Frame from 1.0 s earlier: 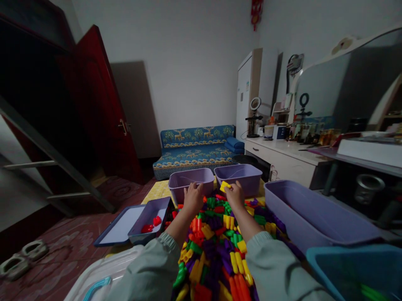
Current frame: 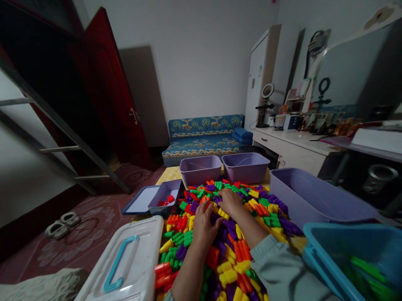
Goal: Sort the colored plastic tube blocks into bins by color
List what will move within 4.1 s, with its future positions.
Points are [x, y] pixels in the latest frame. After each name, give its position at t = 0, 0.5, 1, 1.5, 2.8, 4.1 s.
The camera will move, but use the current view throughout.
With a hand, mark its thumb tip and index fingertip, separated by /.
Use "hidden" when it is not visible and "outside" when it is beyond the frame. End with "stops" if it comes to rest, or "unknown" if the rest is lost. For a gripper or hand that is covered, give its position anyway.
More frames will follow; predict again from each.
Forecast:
purple tube block: hidden [233, 206] [227, 221] [231, 199] hidden hidden
left hand: [221, 218]/[215, 204] [219, 218]/[216, 206] [217, 216]/[217, 211] [219, 219]/[220, 214] [219, 218]/[219, 213] [220, 218]/[222, 218]
right hand: [221, 203]/[219, 196] [228, 211]/[229, 210] [234, 227]/[225, 220] [227, 205]/[228, 200] [241, 201]/[239, 200] [253, 215]/[250, 215]

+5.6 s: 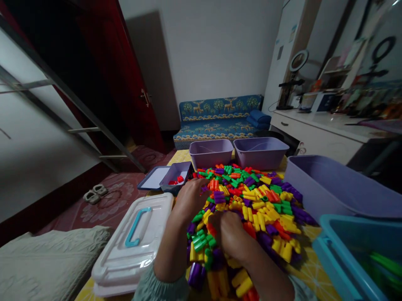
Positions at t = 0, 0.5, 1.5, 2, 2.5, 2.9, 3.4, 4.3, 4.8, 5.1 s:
bunch of orange tube blocks: [212, 227] [232, 195] [230, 182] [234, 185] [229, 189] [227, 190] [228, 192] [344, 197] hidden hidden
left hand: [209, 191]/[211, 183] [218, 188]/[215, 179] [220, 177]/[220, 174] [226, 183]/[224, 180] [225, 185]/[222, 182] [223, 184]/[220, 181] [226, 185]/[224, 182] [275, 177]/[272, 169] [215, 195]/[217, 193] [207, 215]/[215, 212]
right hand: [217, 228]/[213, 227] [231, 198]/[229, 193] [233, 186]/[233, 184] [232, 186]/[229, 181] [229, 189]/[226, 187] [228, 191]/[226, 192] [225, 191]/[225, 190] [318, 165]/[303, 163] [240, 192]/[239, 190] [226, 219]/[219, 214]

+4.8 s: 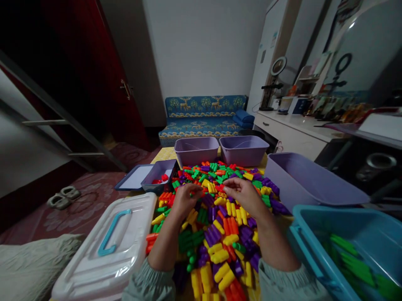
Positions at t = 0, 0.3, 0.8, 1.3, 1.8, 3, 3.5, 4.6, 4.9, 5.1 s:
bunch of green tube blocks: hidden [202, 214] [199, 206] [206, 190] [213, 189] hidden hidden hidden hidden hidden
bunch of green tube blocks: hidden hidden hidden hidden hidden hidden [198, 173] [202, 184] [203, 185] [205, 181]
left hand: [201, 193]/[203, 191] [191, 213]/[200, 210] [191, 202]/[200, 191] [201, 188]/[200, 184] [211, 189]/[210, 182] [186, 181]/[182, 170] [195, 182]/[197, 172] [200, 180]/[202, 178] [199, 180]/[200, 177] [200, 177]/[198, 174]
right hand: [224, 189]/[223, 187] [210, 217]/[204, 212] [209, 220]/[204, 211] [213, 191]/[215, 184] [209, 194]/[210, 182] [226, 173]/[225, 172] [203, 182]/[197, 172] [210, 198]/[206, 185] [211, 197]/[205, 192] [208, 187]/[209, 185]

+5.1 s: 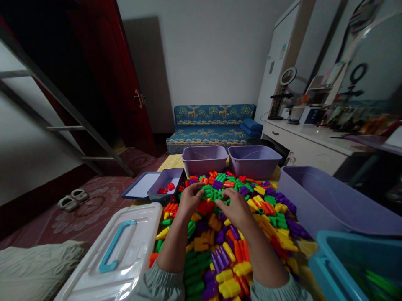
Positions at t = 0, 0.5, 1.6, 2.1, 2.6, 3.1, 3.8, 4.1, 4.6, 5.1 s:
bunch of green tube blocks: [213, 193] [222, 194] outside outside hidden hidden hidden hidden hidden hidden
left hand: [208, 189]/[206, 185] [222, 191]/[225, 186] [211, 191]/[211, 188] [209, 192]/[209, 188] [214, 189]/[213, 179] [203, 170]/[204, 157] [199, 168]/[201, 170] [199, 166]/[201, 168] [201, 168]/[203, 160] [217, 206]/[222, 201]
right hand: [217, 201]/[218, 199] [220, 200]/[220, 181] outside outside [259, 173]/[255, 171] [215, 167]/[216, 154] [216, 167]/[218, 168] [216, 166]/[218, 168] [217, 165]/[222, 157] [237, 206]/[234, 208]

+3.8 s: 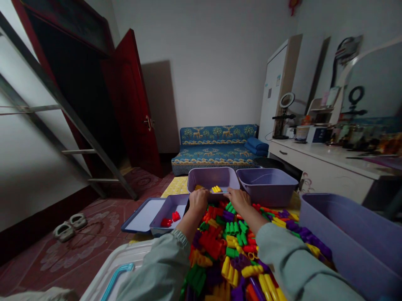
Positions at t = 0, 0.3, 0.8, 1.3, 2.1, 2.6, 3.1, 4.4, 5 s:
bunch of yellow tube blocks: hidden hidden hidden hidden [233, 244] [234, 248] [236, 244] [215, 181] hidden
left hand: [206, 196]/[209, 197] [207, 193]/[209, 195] [209, 196]/[211, 187] [230, 248]/[236, 239] [225, 248]/[230, 238] [226, 247]/[231, 239] [229, 237]/[232, 226] [205, 174]/[204, 172] [238, 280]/[235, 255]
right hand: [225, 194]/[227, 194] [224, 192]/[227, 194] [226, 193]/[231, 182] [255, 249]/[252, 251] [241, 252]/[232, 234] [240, 247]/[237, 246] [227, 246]/[227, 232] [228, 169]/[223, 173] [240, 273]/[234, 257]

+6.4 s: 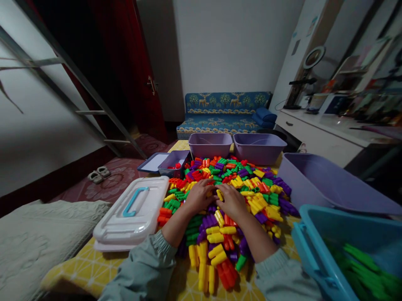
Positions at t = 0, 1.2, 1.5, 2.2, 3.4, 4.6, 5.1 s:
red tube blocks: hidden hidden hidden hidden [216, 175] [211, 176] [189, 167]
left hand: [218, 197]/[218, 189] [219, 198]/[219, 191] [220, 200]/[220, 191] [206, 180]/[213, 175] [215, 171]/[219, 172] [207, 175]/[214, 177] [188, 159]/[191, 158]
right hand: [218, 199]/[215, 187] [221, 203]/[217, 189] [219, 203]/[216, 189] [227, 185]/[224, 180] [221, 173]/[222, 173] [217, 177]/[215, 175] [219, 175]/[219, 173]

